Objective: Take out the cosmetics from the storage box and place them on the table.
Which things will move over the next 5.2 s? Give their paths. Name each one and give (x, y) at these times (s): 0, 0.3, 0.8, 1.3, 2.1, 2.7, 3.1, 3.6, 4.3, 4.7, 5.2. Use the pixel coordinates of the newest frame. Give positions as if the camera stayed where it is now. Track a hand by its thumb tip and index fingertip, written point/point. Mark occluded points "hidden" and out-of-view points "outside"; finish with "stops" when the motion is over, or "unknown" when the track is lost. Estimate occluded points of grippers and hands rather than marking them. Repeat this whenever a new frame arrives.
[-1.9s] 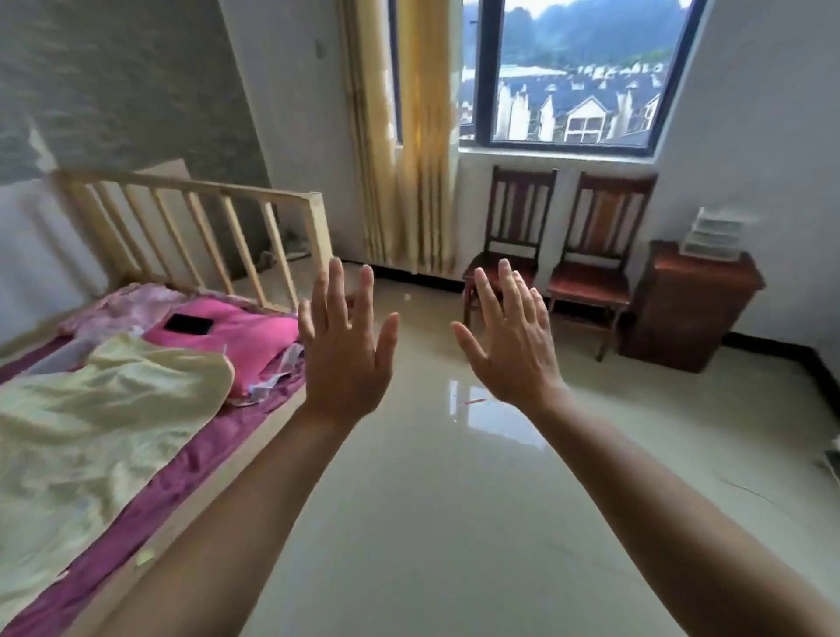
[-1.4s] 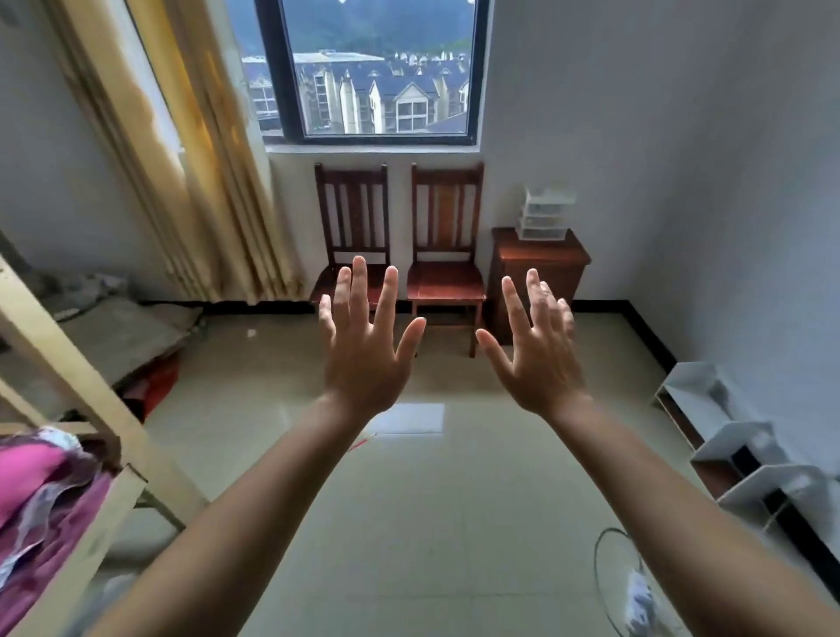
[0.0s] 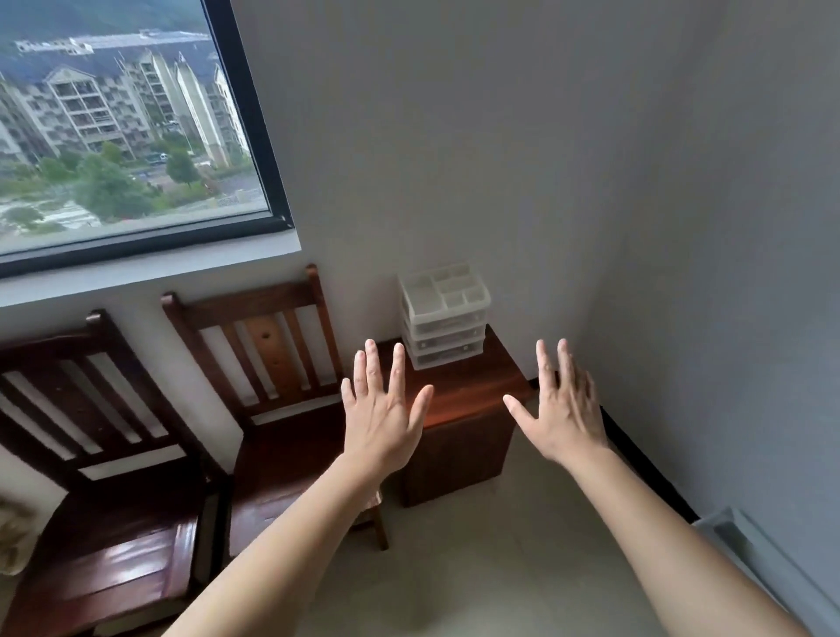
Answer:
clear plastic drawer: (448, 340) (448, 340) (448, 340) (448, 340) (448, 340) (449, 335) (454, 330) (457, 330) (466, 341) stops
left hand: (426, 386)/(394, 344) (436, 310)/(415, 280) (432, 305)/(416, 287) (416, 308)/(410, 297) (420, 309)/(409, 294) (420, 309)/(409, 292) (422, 307)/(409, 293) (422, 309)/(410, 294) (425, 311)/(410, 295) (457, 353)/(446, 332) (442, 357)/(446, 341)
right hand: (508, 394)/(549, 340) (507, 320)/(546, 283) (470, 321)/(471, 319) (457, 322)/(451, 321) (461, 320)/(454, 317) (467, 310)/(454, 318) (467, 292)/(451, 316) (460, 314)/(459, 323) (477, 327)/(483, 348) (479, 332)/(476, 328) (467, 339)/(472, 343)

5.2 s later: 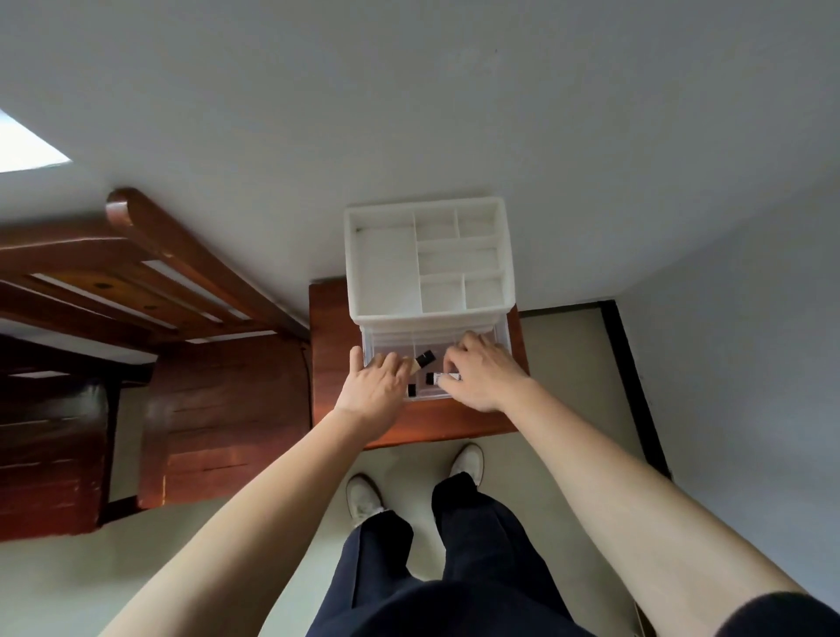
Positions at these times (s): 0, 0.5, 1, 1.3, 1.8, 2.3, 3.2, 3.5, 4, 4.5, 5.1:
clear plastic drawer: (436, 365) (436, 365) (436, 365) (436, 365) (436, 365) (434, 366) (403, 345) (403, 345) hidden hidden hidden
beige concealer tube with black cap: (419, 364) (416, 370) (413, 369) (412, 381) (402, 386) (397, 366) (350, 345) (154, 362) hidden hidden hidden
small white tube with black cap: (409, 390) hidden hidden hidden hidden (370, 350) (208, 346) (130, 344) hidden hidden hidden
small white tube with black cap: (441, 378) (444, 374) (467, 331) (493, 344) (487, 363) (494, 348) (455, 304) (287, 239) hidden hidden hidden
pink lip gloss tube: hidden hidden hidden (492, 383) (493, 423) (492, 410) hidden hidden outside hidden hidden
left hand: (393, 391)/(410, 355) (405, 393)/(397, 377) (414, 368)/(406, 358) (398, 377)/(405, 367) (390, 367)/(397, 374) (401, 343)/(402, 345) (378, 337)/(371, 331) (151, 316)/(171, 315) unknown
right hand: (439, 376)/(451, 371) (430, 370)/(453, 375) (466, 319)/(477, 346) (507, 335)/(494, 365) (502, 356)/(483, 385) (510, 342)/(484, 370) (469, 289)/(457, 331) (290, 228)/(316, 279) unknown

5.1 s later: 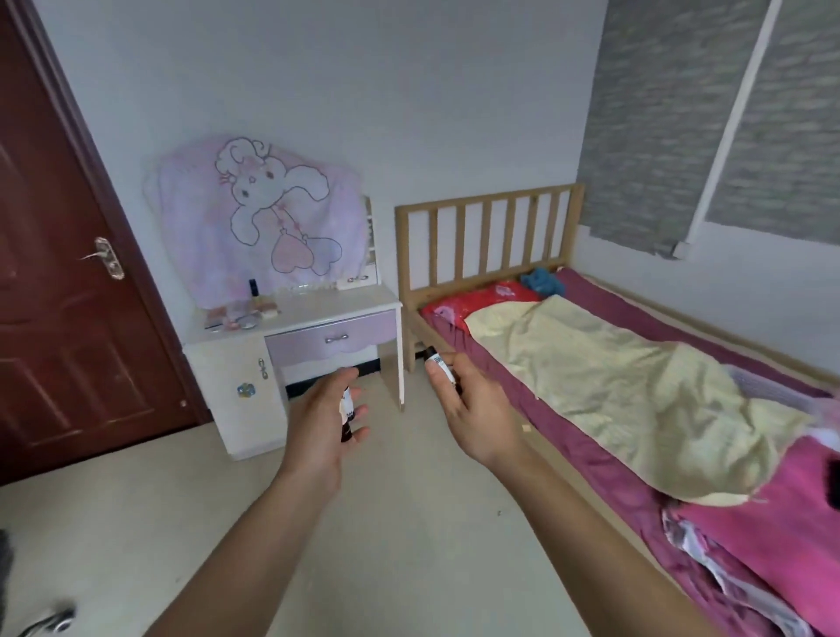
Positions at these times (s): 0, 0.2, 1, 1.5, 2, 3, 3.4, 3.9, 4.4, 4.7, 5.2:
beige concealer tube with black cap: (345, 429) (347, 361) (326, 277) (321, 257) hidden hidden (291, 296) (291, 296) hidden hidden hidden
small white tube with black cap: (346, 403) (350, 346) (347, 255) (320, 251) (302, 277) (295, 293) (295, 293) (295, 293) hidden hidden hidden
small white tube with black cap: (441, 366) (414, 324) (382, 247) (353, 251) (329, 277) (298, 295) (298, 295) (298, 295) hidden hidden hidden
left hand: (356, 371)/(359, 372) (349, 326)/(352, 328) (345, 248)/(347, 250) (316, 246)/(323, 255) (299, 281)/(301, 282) (297, 300)/(292, 292) (268, 257)/(266, 257) (218, 264)/(194, 261) (238, 339)/(215, 345) (280, 408)/(270, 425) outside
right hand: (434, 365)/(432, 373) (408, 319)/(408, 331) (379, 241)/(379, 247) (348, 245)/(352, 250) (325, 273)/(330, 276) (308, 288)/(310, 286) (292, 249)/(291, 245) (224, 255)/(211, 245) (195, 342)/(152, 326) (214, 429)/(151, 428) outside

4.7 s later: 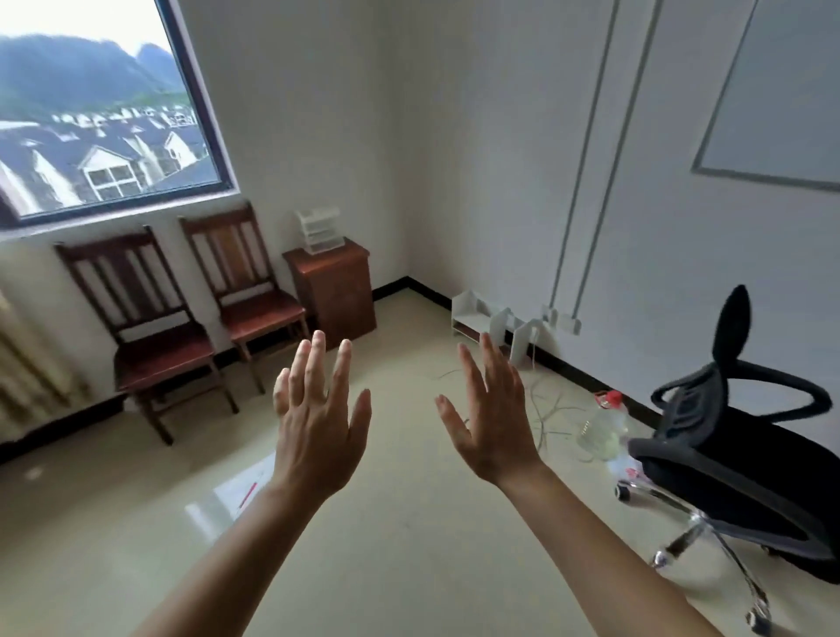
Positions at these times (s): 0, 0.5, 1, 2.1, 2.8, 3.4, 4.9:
left hand: (361, 394)/(342, 348) (336, 262)/(319, 242) (305, 224)/(293, 212) (318, 189)/(302, 185) (317, 222)/(296, 226) (319, 222)/(305, 233) (318, 237)/(310, 237)
right hand: (443, 397)/(465, 343) (383, 260)/(390, 230) (337, 223)/(341, 202) (335, 191)/(342, 178) (333, 223)/(344, 215) (330, 226)/(338, 226) (322, 238)/(329, 244)

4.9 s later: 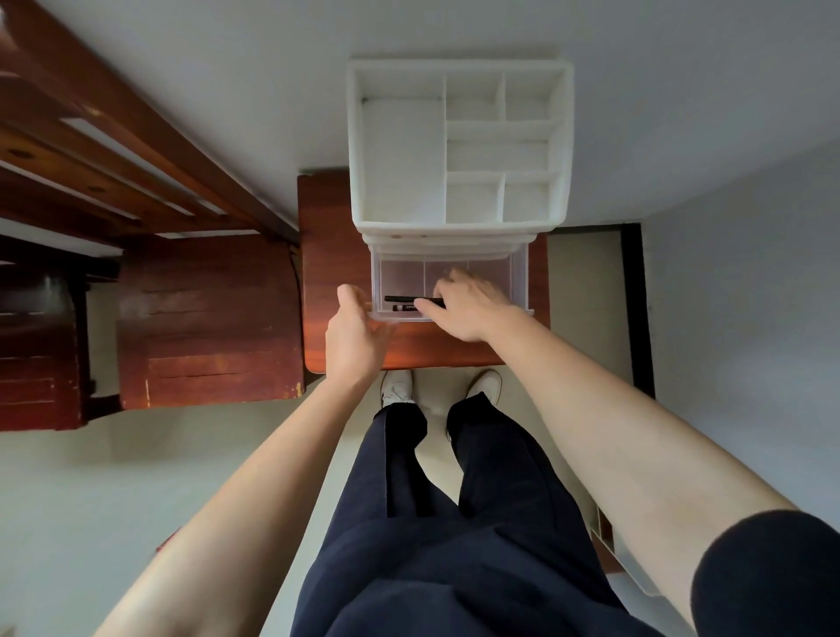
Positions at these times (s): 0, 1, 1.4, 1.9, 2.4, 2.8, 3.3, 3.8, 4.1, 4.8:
clear plastic drawer: (449, 285) (450, 281) (436, 256) (430, 263) stops
bunch of thin black makeup brushes: (417, 303) (483, 318) (479, 262) (483, 230) (141, 319) outside outside outside outside outside
left hand: (393, 320)/(365, 301) (400, 310)/(371, 287) (384, 249)/(349, 217) (342, 212)/(301, 146) outside outside outside outside outside outside
right hand: (418, 301)/(441, 298) (494, 331)/(499, 318) (502, 276)/(496, 249) (510, 242)/(496, 227) (199, 309)/(116, 282) outside outside outside outside outside

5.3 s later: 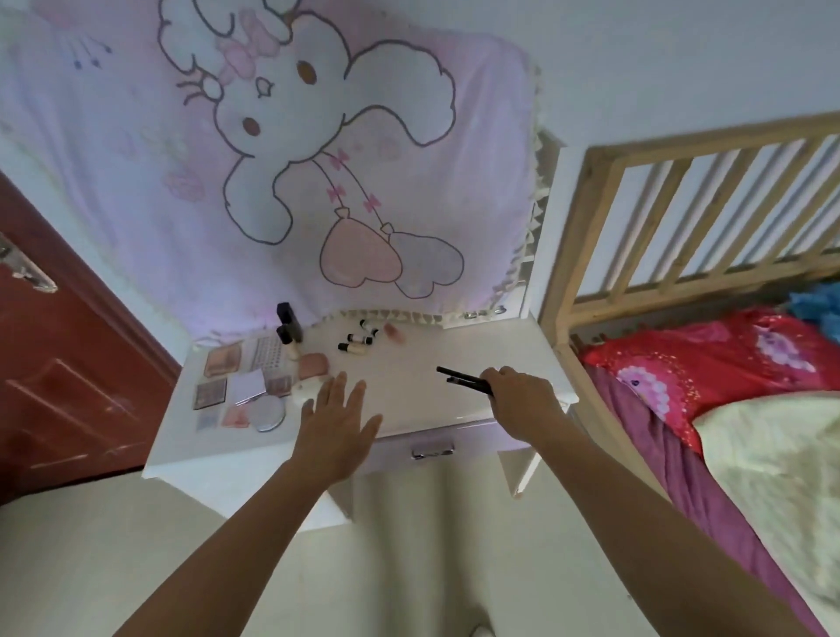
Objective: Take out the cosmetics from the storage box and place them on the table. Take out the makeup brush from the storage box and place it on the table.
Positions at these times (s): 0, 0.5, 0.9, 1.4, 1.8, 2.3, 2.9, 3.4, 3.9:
bunch of thin black makeup brushes: (471, 382) (414, 366) (370, 358) (380, 359) (380, 359) (380, 359) hidden hidden hidden
left hand: (378, 412)/(361, 377) (366, 385)/(357, 368) (347, 396)/(338, 399) (345, 366)/(340, 365) (281, 280)/(260, 266) outside unknown
right hand: (490, 384)/(487, 381) (423, 364)/(426, 363) (380, 358)/(379, 353) (385, 345)/(383, 325) (358, 268)/(360, 238) (65, 585)/(21, 516) unknown

